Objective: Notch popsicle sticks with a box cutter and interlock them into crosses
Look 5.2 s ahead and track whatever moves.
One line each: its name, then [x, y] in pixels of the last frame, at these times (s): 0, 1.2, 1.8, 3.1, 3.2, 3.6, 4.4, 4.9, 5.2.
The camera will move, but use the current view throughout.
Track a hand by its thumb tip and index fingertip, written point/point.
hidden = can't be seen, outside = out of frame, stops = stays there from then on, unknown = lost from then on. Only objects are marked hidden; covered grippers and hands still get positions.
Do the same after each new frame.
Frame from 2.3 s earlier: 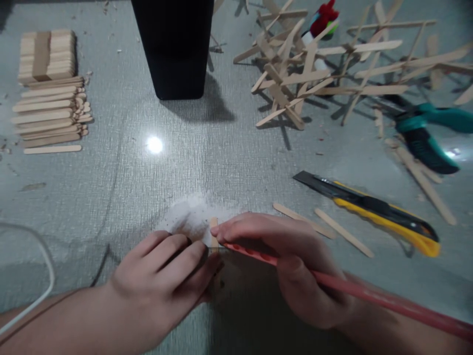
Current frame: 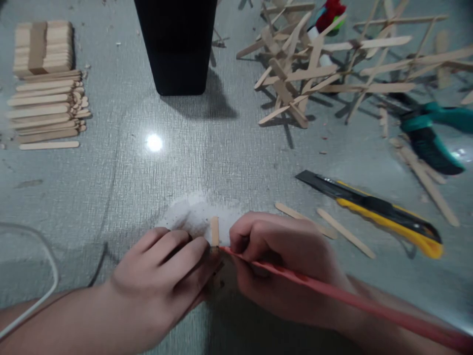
red pencil: [333, 291] [332, 285] [330, 284] [332, 281] [334, 282] [342, 288] [339, 290] [338, 302] [339, 305]
left hand: [209, 274]/[218, 256] [211, 272]/[215, 255] [209, 277]/[216, 258] [208, 280]/[218, 261] [207, 284]/[218, 265] [208, 284]/[214, 266] [207, 285]/[213, 267] stops
right hand: [241, 256]/[263, 272] [238, 252]/[256, 267] [241, 249]/[254, 264] [243, 248]/[264, 267] [239, 249]/[262, 268] [242, 253]/[263, 273] [242, 256]/[265, 276] [243, 264]/[264, 282] [242, 265]/[264, 284]

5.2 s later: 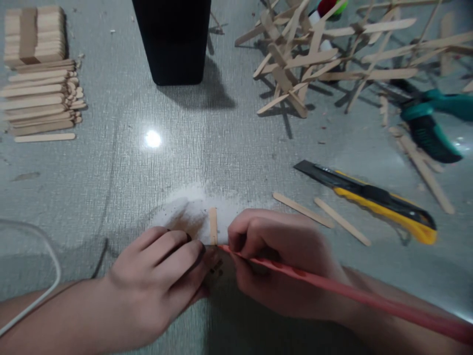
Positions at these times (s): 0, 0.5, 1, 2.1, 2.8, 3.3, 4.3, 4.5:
red pencil: [333, 286] [331, 285] [330, 282] [331, 283] [272, 290] [274, 288] [277, 289] [305, 286]
clear plastic set square: [189, 227] [189, 227] [189, 228] [190, 228] [193, 219] [201, 218] stops
left hand: [207, 276]/[211, 257] [208, 277]/[213, 258] [208, 275]/[213, 256] [209, 274]/[213, 257] [200, 267]/[210, 254] [194, 263]/[211, 248] [191, 260]/[208, 248] [189, 262]/[209, 246]
right hand: [239, 253]/[261, 269] [237, 251]/[257, 268] [240, 250]/[257, 265] [240, 250]/[258, 268] [233, 236]/[207, 235] [236, 234]/[207, 237] [238, 236]/[215, 238] [242, 237]/[228, 242]

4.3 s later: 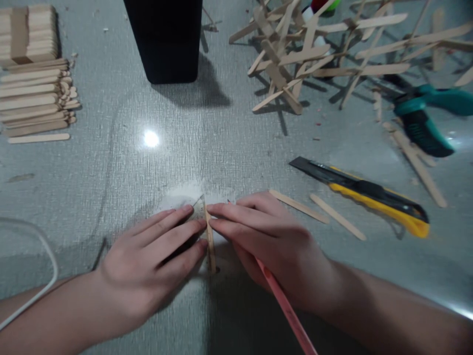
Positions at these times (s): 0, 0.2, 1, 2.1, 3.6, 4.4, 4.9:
red pencil: [272, 284] [298, 281] [310, 283] [314, 283] [322, 283] stops
right hand: [234, 234]/[211, 236] [238, 234]/[224, 240] [230, 243]/[247, 259] [229, 243]/[249, 262] [229, 246]/[252, 264] [228, 239]/[257, 260] [227, 239]/[255, 259]

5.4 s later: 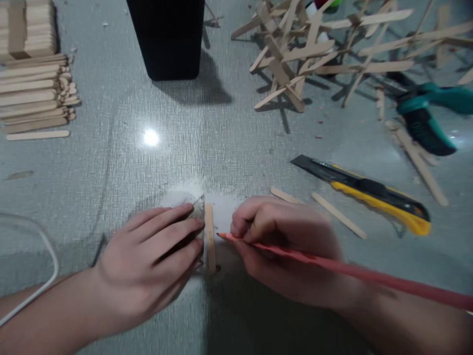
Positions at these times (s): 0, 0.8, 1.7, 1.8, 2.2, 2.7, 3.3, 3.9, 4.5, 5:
red pencil: [333, 265] [343, 267] [225, 175] [225, 173] [214, 172] stops
yellow and black box cutter: [367, 192] [367, 192] [367, 192] [367, 192] [336, 176] [320, 229] [310, 282] [316, 287] [306, 296] [295, 297]
wooden popsicle stick: [211, 238] [214, 237] [221, 243] [221, 243] [216, 224] [212, 221] [211, 221] [209, 234] stops
clear plastic set square: [198, 213] [191, 208] [187, 211] [184, 208] [188, 218] [192, 231] [198, 247] [193, 252] stops
left hand: [194, 257]/[202, 244] [203, 271]/[215, 250] [210, 316]/[224, 253] [208, 307]/[221, 249] [204, 287]/[212, 230] [199, 273]/[202, 220] [199, 264]/[197, 214] [194, 257]/[201, 221] [192, 253]/[200, 219] [195, 256]/[201, 218]
right hand: [237, 238]/[259, 257] [248, 221]/[260, 235] [241, 196]/[233, 195] [250, 192]/[236, 184] [346, 187]/[341, 183] [330, 196]/[286, 151] [245, 227]/[236, 202] [236, 238]/[223, 225] [233, 236]/[213, 239] [223, 235]/[213, 249]

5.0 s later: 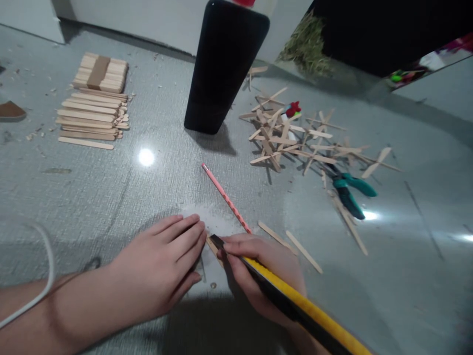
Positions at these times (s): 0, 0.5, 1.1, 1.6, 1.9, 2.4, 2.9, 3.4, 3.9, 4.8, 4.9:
yellow and black box cutter: [285, 296] [273, 297] [270, 302] [270, 301] [270, 302] [270, 300] [282, 300] [276, 301] [265, 303] [309, 299] [299, 302]
left hand: [201, 268]/[207, 236] [201, 271]/[208, 237] [202, 303]/[206, 242] [200, 300]/[204, 243] [201, 298]/[204, 244] [199, 296]/[204, 244] [196, 293]/[205, 243] [195, 295]/[205, 244] [199, 297]/[203, 245] [204, 303]/[202, 244] [203, 303]/[203, 243]
right hand: [229, 250]/[223, 260] [227, 252]/[221, 264] [227, 259]/[218, 265] [230, 261]/[221, 269] [233, 258]/[225, 271] [234, 260]/[226, 273] [231, 257]/[226, 266] [229, 255]/[222, 266] [226, 262]/[220, 272] [242, 250]/[243, 258] [236, 253]/[233, 259]

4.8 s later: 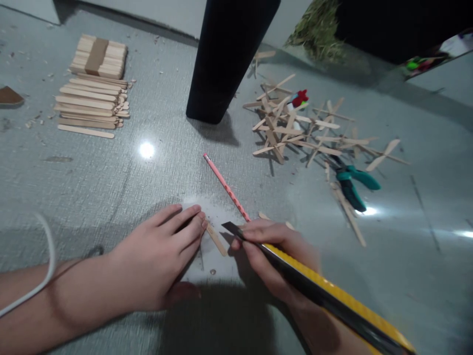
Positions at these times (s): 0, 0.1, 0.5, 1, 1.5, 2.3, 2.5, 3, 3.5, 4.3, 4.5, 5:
yellow and black box cutter: [307, 283] [297, 285] [289, 288] [280, 294] [286, 300] [278, 316] [278, 317] [270, 307] [271, 308] [289, 310] [288, 309] [285, 309]
left hand: [204, 288]/[203, 234] [203, 288]/[204, 232] [203, 273]/[206, 233] [205, 259]/[206, 230] [192, 228]/[191, 232] [207, 278]/[194, 243] [206, 270]/[194, 244] [209, 258]/[193, 248] [207, 255]/[195, 249] [205, 256]/[195, 249] [204, 258]/[193, 248] [199, 257]/[193, 250]
right hand: [242, 238]/[243, 246] [236, 242]/[233, 247] [233, 245]/[226, 250] [227, 245]/[221, 255] [225, 252]/[222, 259] [223, 252]/[219, 263] [224, 253]/[222, 266] [226, 255]/[220, 266] [227, 258]/[224, 269] [228, 259]/[225, 263] [229, 254]/[223, 263] [226, 254]/[219, 260]

